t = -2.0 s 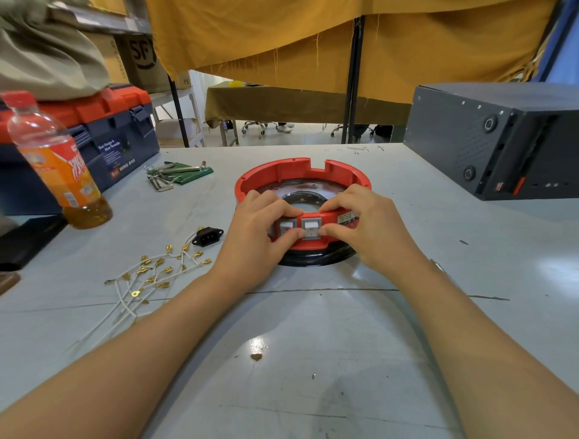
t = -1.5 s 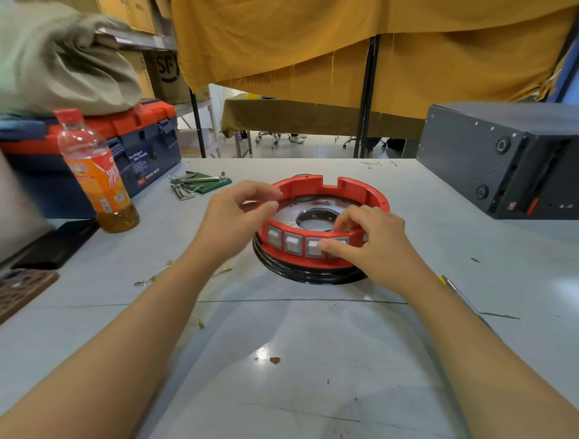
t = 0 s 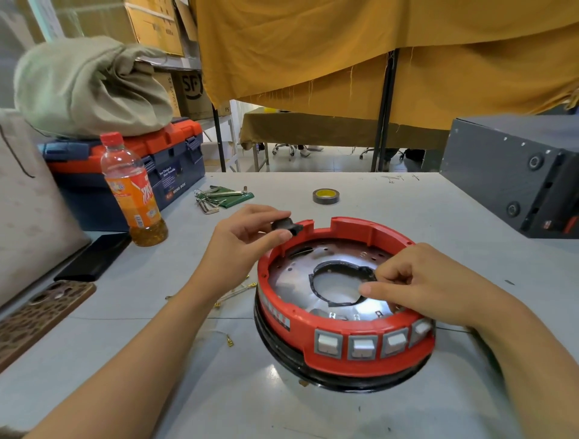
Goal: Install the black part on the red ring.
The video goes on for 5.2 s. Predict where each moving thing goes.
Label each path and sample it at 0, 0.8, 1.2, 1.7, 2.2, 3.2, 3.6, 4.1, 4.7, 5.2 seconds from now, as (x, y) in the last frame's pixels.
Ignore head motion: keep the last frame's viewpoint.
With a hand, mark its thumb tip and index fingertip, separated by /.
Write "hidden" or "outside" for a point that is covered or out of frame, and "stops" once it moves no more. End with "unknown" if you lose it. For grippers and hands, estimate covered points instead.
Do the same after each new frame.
black power socket: (286, 226) (344, 184) (344, 183) (334, 193) (330, 207) (322, 215) (322, 217) (322, 220) stops
left hand: (287, 233)/(290, 210) (345, 199)/(350, 170) (342, 195)/(353, 168) (327, 189)/(330, 195) (315, 207)/(320, 205) (311, 208)/(321, 206) (311, 211)/(321, 208) (315, 211)/(320, 213) (321, 213)/(317, 217) (321, 213)/(318, 218)
right hand: (356, 284)/(402, 296) (348, 200)/(348, 182) (347, 177)/(348, 172) (343, 193)/(342, 187) (343, 202)/(337, 201) (350, 205)/(324, 204) (351, 204)/(326, 206) (348, 210)/(322, 207) (346, 216)/(317, 213) (347, 216)/(318, 213)

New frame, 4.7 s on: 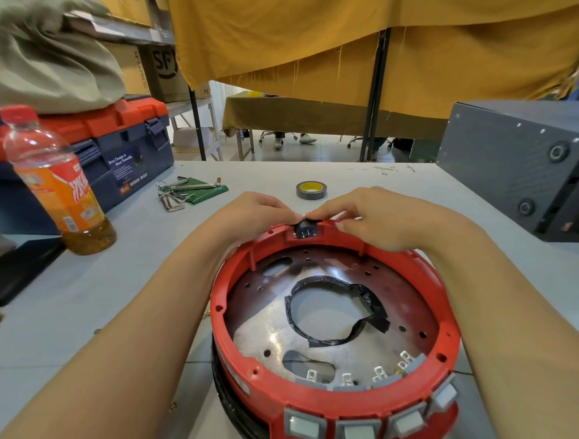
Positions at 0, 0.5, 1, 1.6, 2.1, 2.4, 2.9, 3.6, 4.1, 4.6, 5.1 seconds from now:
red ring housing with metal plate and black base: (335, 325) (335, 325) (335, 325) (335, 325) (335, 325) (335, 325) (335, 331) (331, 329) (330, 333) (330, 337) (330, 348)
black power socket: (306, 228) (306, 229) (306, 231) (305, 231) (305, 232) (305, 232) (305, 232) (305, 233) (304, 233) (309, 233) (307, 241)
left hand: (304, 215)/(299, 221) (304, 215)/(300, 221) (304, 220)/(300, 223) (302, 221)/(302, 225) (302, 223)/(302, 227) (301, 221)/(298, 223) (301, 219)/(297, 220) (302, 221)/(298, 227) (303, 221)/(302, 227) (267, 244)/(283, 232) (259, 250)/(270, 230)
right hand: (336, 220)/(300, 216) (337, 220)/(300, 216) (336, 221)/(299, 219) (336, 222)/(298, 220) (333, 220)/(299, 220) (334, 221)/(301, 222) (334, 223)/(300, 223) (326, 231)/(298, 219) (330, 230)/(301, 219) (340, 238)/(307, 217) (375, 271)/(361, 241)

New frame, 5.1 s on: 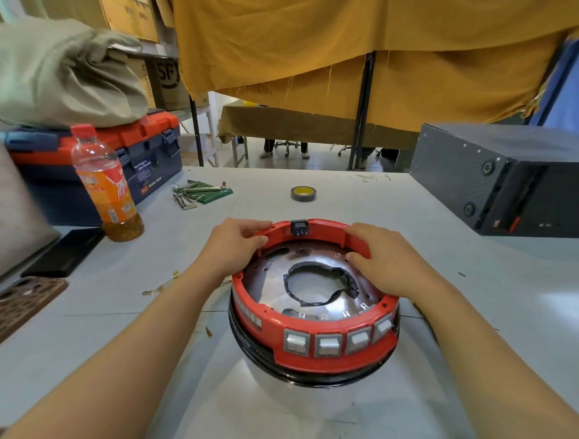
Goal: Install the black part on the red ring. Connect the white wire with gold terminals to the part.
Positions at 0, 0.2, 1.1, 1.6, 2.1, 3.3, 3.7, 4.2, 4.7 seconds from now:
red ring housing with metal plate and black base: (315, 297) (315, 297) (325, 296) (336, 304) (337, 304) (334, 303) stops
white wire with gold ring terminal: hidden hidden hidden (212, 260) (212, 260) (211, 255) (211, 227) (217, 238) (222, 241)
left hand: (265, 235)/(272, 220) (261, 229)/(271, 223) (220, 258)/(217, 256) (201, 255)/(209, 248) (203, 252)/(209, 250) (220, 240)/(223, 241) (217, 213)/(224, 203) (228, 219)/(235, 203) (230, 220)/(238, 208)
right hand: (346, 248)/(338, 228) (352, 247)/(344, 227) (327, 243)/(324, 245) (340, 236)/(336, 237) (337, 239)/(336, 242) (336, 238)/(336, 239) stops

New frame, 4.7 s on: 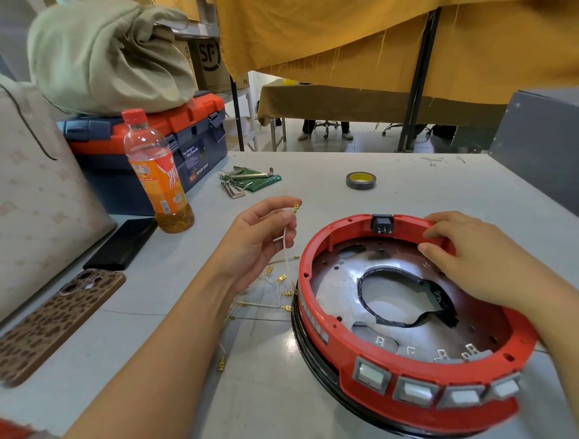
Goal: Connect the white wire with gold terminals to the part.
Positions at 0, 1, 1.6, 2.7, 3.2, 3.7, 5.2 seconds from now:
red ring housing with metal plate and black base: (413, 319) (403, 328) (399, 328) (365, 325) (364, 330) (362, 331) (358, 329)
black power socket: (382, 224) (395, 231) (408, 232) (432, 256) (436, 266) stops
white wire with gold ring terminal: (285, 243) (284, 232) (343, 243) (378, 237) (415, 258) (419, 264) (427, 265)
left hand: (294, 217)/(304, 204) (306, 216)/(315, 217) (352, 239)/(355, 245) (382, 234)/(385, 239) (415, 260)/(421, 260) (419, 262)/(425, 267) (428, 257)/(424, 263)
right hand: (416, 241)/(417, 238) (431, 243)/(447, 258) (398, 231)/(396, 224) (412, 229)/(391, 221) (428, 236)/(404, 233) (427, 241)/(409, 239) (429, 241)/(408, 239)

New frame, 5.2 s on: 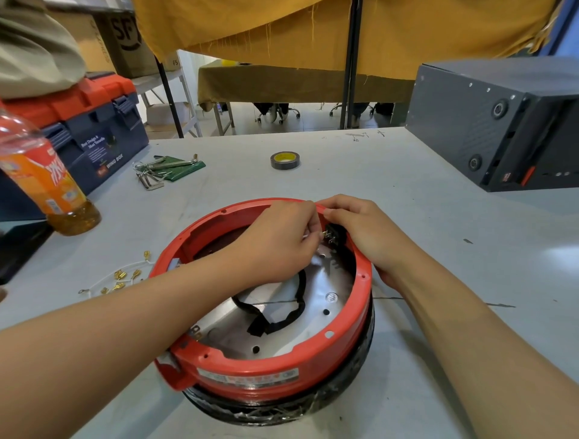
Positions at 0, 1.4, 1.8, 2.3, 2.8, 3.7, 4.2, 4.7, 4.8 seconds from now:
red ring housing with metal plate and black base: (262, 306) (294, 296) (302, 294) (301, 294) (302, 294) (301, 293) (288, 293) (277, 293) (277, 294)
black power socket: (335, 235) (352, 233) (353, 231) (352, 231) (353, 231) (351, 230) (351, 230) (345, 234) (345, 233)
white wire with gold ring terminal: (321, 235) (304, 253) (307, 252) (307, 253) (306, 252) (305, 252) (303, 249) (288, 256) (287, 256)
white wire with gold terminals: hidden hidden (185, 258) (178, 226) (174, 227) (175, 222) (219, 211) (317, 232) (326, 231)
left hand: (322, 227)/(317, 234) (182, 236)/(191, 233) (191, 243)/(189, 247) (180, 220)/(192, 212) (173, 214)/(187, 210) (185, 216)/(187, 211) (219, 209)/(227, 204) (316, 229)/(318, 230) (325, 230)/(325, 231)
right hand: (325, 212)/(306, 213) (332, 212)/(320, 207) stops

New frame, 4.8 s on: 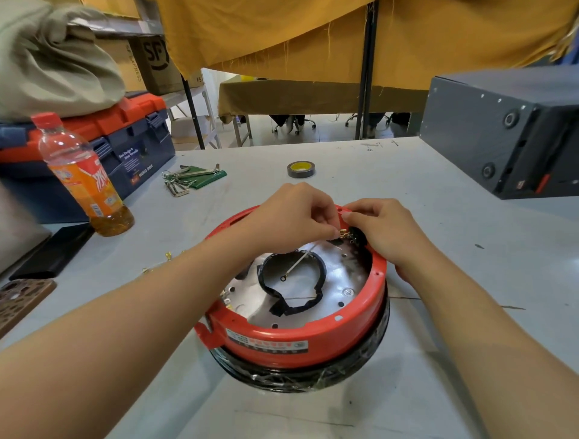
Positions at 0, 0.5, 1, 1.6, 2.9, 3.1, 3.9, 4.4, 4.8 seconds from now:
red ring housing with metal plate and black base: (292, 291) (289, 291) (287, 291) (286, 291) (285, 290) (285, 290) (287, 290) (314, 274) (318, 269)
black power socket: (356, 236) (356, 237) (356, 238) (355, 237) (354, 237) (354, 238) (356, 236) (378, 233) (376, 233)
white wire with gold ring terminal: (302, 257) (289, 273) (287, 277) (286, 276) hidden hidden (305, 256) (329, 244) (331, 240)
white wire with gold terminals: (338, 233) (341, 236) (343, 236) (341, 236) (344, 236) (344, 236) (330, 245) (348, 238) (348, 235)
left hand: (337, 232)/(337, 233) (332, 234)/(338, 239) (339, 233)/(341, 240) (336, 233)/(340, 241) (340, 234)/(340, 242) (343, 234)/(342, 242) (341, 221)/(340, 228) (218, 224)/(228, 220) (191, 266)/(191, 265)
right hand: (344, 210)/(334, 210) (344, 210)/(333, 209) (345, 210)/(334, 209) (344, 210)/(334, 209) (346, 210)/(334, 210) (346, 211)/(333, 210) (344, 212)/(334, 211) (367, 209)/(355, 197) (366, 210)/(356, 201)

